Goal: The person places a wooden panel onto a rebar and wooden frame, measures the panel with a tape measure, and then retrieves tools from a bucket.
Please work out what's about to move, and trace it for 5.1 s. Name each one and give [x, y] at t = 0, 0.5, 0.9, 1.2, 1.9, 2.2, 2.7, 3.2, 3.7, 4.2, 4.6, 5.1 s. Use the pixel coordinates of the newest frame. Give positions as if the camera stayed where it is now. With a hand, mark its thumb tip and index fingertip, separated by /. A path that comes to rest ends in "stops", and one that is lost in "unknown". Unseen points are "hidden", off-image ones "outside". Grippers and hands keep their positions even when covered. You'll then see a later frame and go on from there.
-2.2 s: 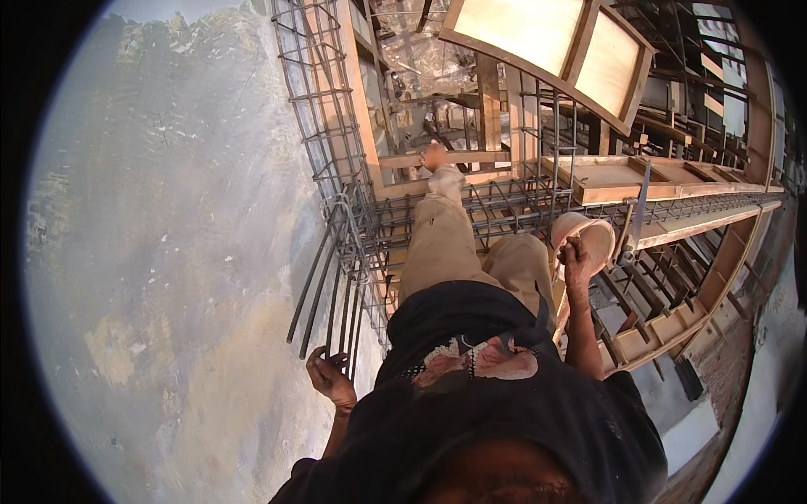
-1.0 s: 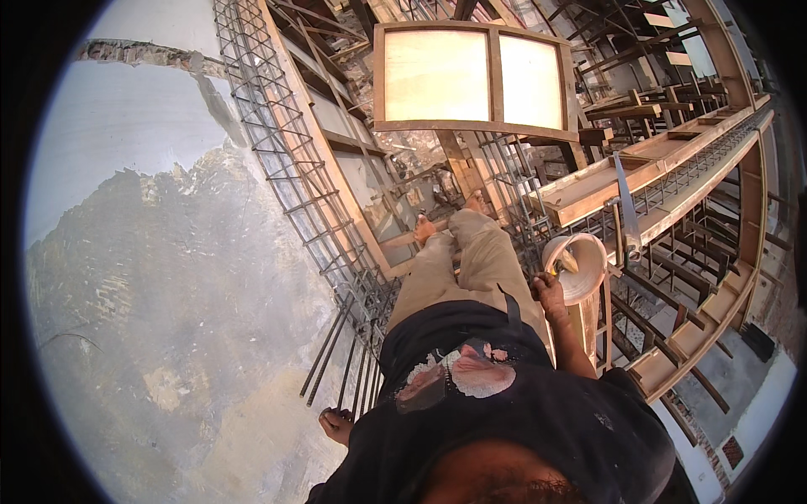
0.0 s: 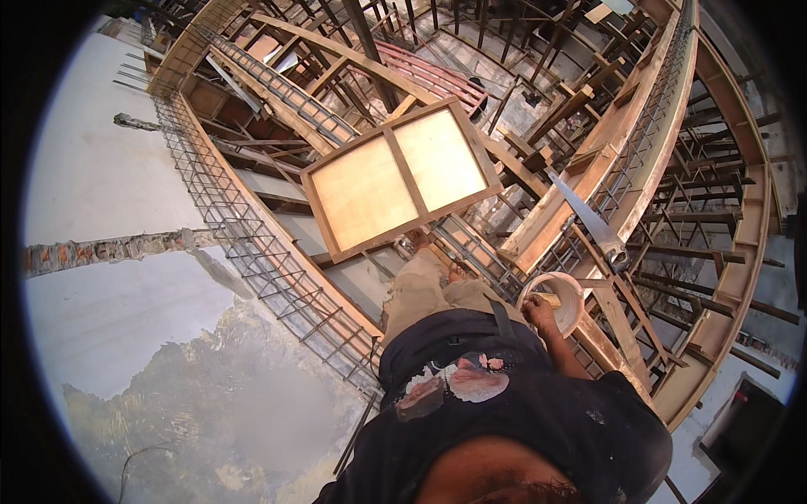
wood-framed plywood panel: [401, 179] [401, 179] [397, 184] [401, 183] [409, 176] [369, 216] [327, 238] [307, 283] [295, 301] [317, 276] [342, 295] [348, 271]
wooden-handled hammer: [589, 249] [589, 249] [589, 249] [589, 249] [589, 249] [589, 249] [589, 249] [589, 249] [591, 261] [553, 322] [549, 307] [549, 307]
yellow and black tape measure: [531, 304] [532, 292] hidden hidden hidden [551, 301] [563, 303] [572, 288] [572, 288] [572, 288] hidden hidden
left hand: [362, 417]/[365, 418] [400, 238]/[393, 236] [429, 212]/[409, 210] [430, 194]/[408, 198] [402, 182]/[388, 180] [357, 200]/[353, 197] [325, 239]/[331, 236] [309, 298]/[316, 290] [313, 311]/[323, 304] [317, 296]/[340, 290] [334, 308]/[346, 299] [348, 302]/[351, 298]
right hand: [525, 300]/[523, 298] [531, 291]/[529, 290] [517, 351]/[518, 346] [502, 349]/[505, 340] [507, 336]/[508, 333] [539, 328]/[538, 324] [537, 308]/[537, 307] [574, 250]/[580, 243] [584, 257]/[584, 250] [541, 308]/[546, 301] [521, 278]/[529, 278] [571, 303]/[564, 304]

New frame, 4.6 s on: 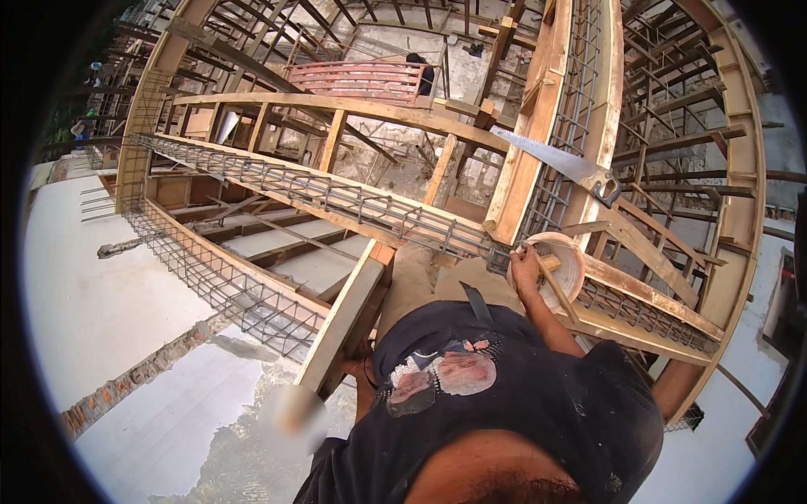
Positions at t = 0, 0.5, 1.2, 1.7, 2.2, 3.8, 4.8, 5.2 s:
wood-framed plywood panel: [345, 328] [340, 305] [324, 300] [299, 272] [317, 259] [252, 157] [188, 171] [165, 156]
pale pink plastic bucket: [550, 271] [546, 268] [500, 172] [478, 90] [536, 96] outside outside [215, 22]
wooden-handled hammer: [552, 282] [552, 282] [521, 175] [507, 91] [548, 99] outside outside [220, 19]
left hand: [342, 343]/[350, 330] [350, 334]/[353, 328] [333, 326]/[336, 322] [298, 300]/[302, 296] [289, 279]/[301, 272] [249, 177]/[257, 191] [190, 174]/[200, 180] [161, 161]/[168, 169]
right hand: [512, 252]/[521, 248] [571, 265]/[563, 269] [559, 162]/[560, 182] [565, 70]/[565, 91] [581, 52]/[585, 69] outside outside [225, 3]/[228, 4]

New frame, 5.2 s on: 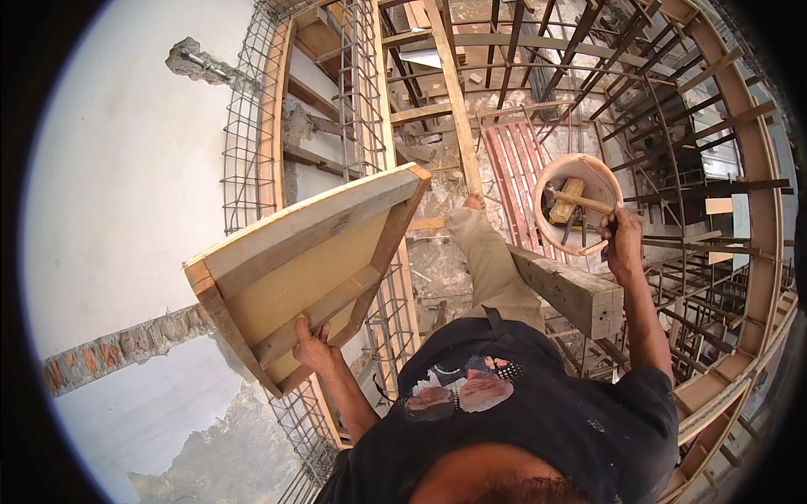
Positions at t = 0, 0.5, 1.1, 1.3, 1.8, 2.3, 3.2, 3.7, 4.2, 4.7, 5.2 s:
wood-framed plywood panel: [309, 271] [351, 143] [319, 88] [333, 79] [327, 51] [333, 13] outside outside outside outside outside
pale pink plastic bucket: [577, 204] [558, 200] [579, 181] [568, 140] [521, 24] outside outside outside outside outside outside
wooden-handled hammer: [585, 203] [577, 193] [582, 173] [569, 133] [518, 16] outside outside outside outside outside outside
left hand: [300, 313]/[302, 315] [307, 155]/[304, 167] [298, 101]/[297, 114] [307, 92]/[307, 105] [303, 60]/[303, 71] [314, 15]/[313, 26] outside outside outside outside outside
right hand: [619, 206]/[614, 219] [590, 231]/[584, 249] [612, 179]/[607, 183] [603, 141]/[602, 143] [557, 20]/[555, 21] outside outside outside outside outside outside

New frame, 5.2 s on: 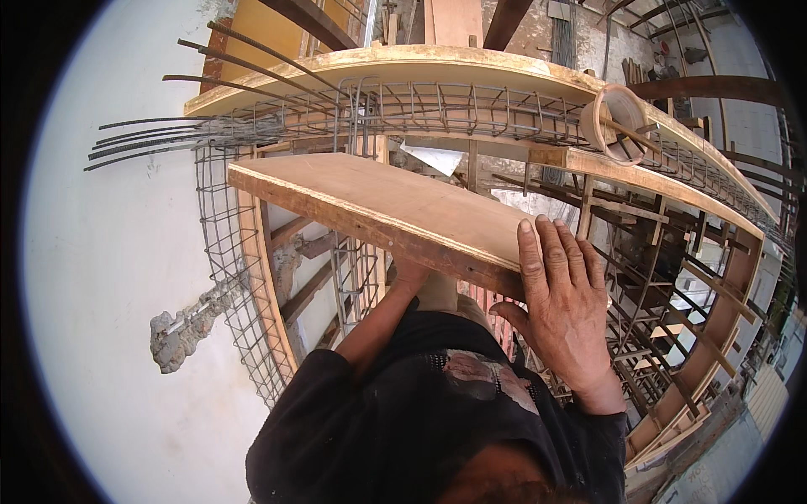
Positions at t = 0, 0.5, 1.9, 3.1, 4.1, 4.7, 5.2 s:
wood-framed plywood panel: [397, 217] [430, 204] [471, 177] [466, 169] [459, 156] stops
left hand: [439, 242]/[426, 219] [417, 221]/[431, 196] [474, 166]/[472, 167] [407, 159]/[403, 162] [412, 148]/[409, 151] [404, 141]/[401, 145] [395, 146]/[394, 153]
right hand: [509, 306]/[534, 225] [535, 333]/[546, 285] [570, 243]/[573, 218] [531, 193]/[521, 177] [525, 183]/[519, 167] [517, 174]/[512, 158] [505, 172]/[501, 154]

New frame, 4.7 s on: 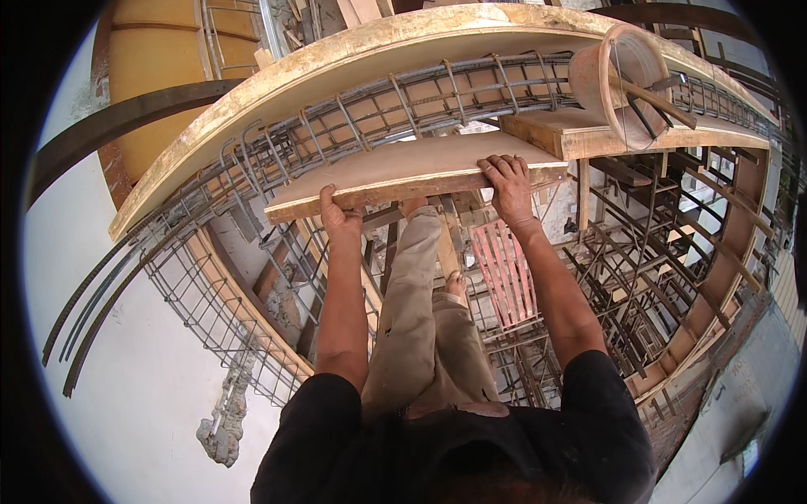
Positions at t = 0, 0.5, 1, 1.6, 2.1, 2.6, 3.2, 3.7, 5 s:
wood-framed plywood panel: [416, 173] [417, 175] [408, 177] [398, 161] [411, 150] [405, 141] [394, 150] [396, 150] [414, 172]
left hand: [332, 184]/[333, 183] [323, 198]/[328, 199] [323, 278]/[281, 281] [321, 283]/[290, 291] [323, 281]/[291, 289] [323, 282]/[291, 289] [313, 277]/[289, 281] [314, 277]/[290, 280] [309, 275]/[279, 284]
right hand: [496, 181]/[483, 162] [479, 180]/[466, 158] [485, 180]/[476, 163] [490, 163]/[488, 144] [497, 157]/[494, 135] [506, 148]/[495, 123] [486, 142]/[478, 119] [490, 145]/[482, 123] [480, 155]/[475, 129]

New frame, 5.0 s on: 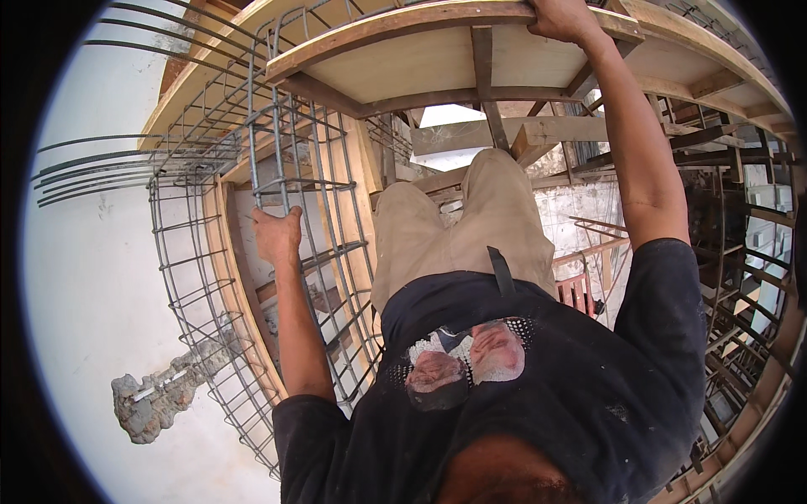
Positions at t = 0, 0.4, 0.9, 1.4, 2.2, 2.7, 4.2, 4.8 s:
wood-framed plywood panel: [460, 57] [465, 53] [491, 50] [498, 48] [490, 35] [455, 60] [455, 58] [473, 78]
left hand: [297, 208]/[256, 210] [296, 212]/[253, 211] [382, 84]/[352, 34] [417, 42]/[405, 24] [426, 48]/[417, 27] [447, 40]/[442, 25] [436, 44]/[433, 19] [321, 98]/[304, 92]
right hand: [536, 22]/outside [527, 21]/outside [517, 19]/[508, 9] [513, 25]/[509, 16] [636, 40]/[643, 47] [617, 60]/[641, 51] [620, 48]/[648, 48] [630, 54]/[660, 60]

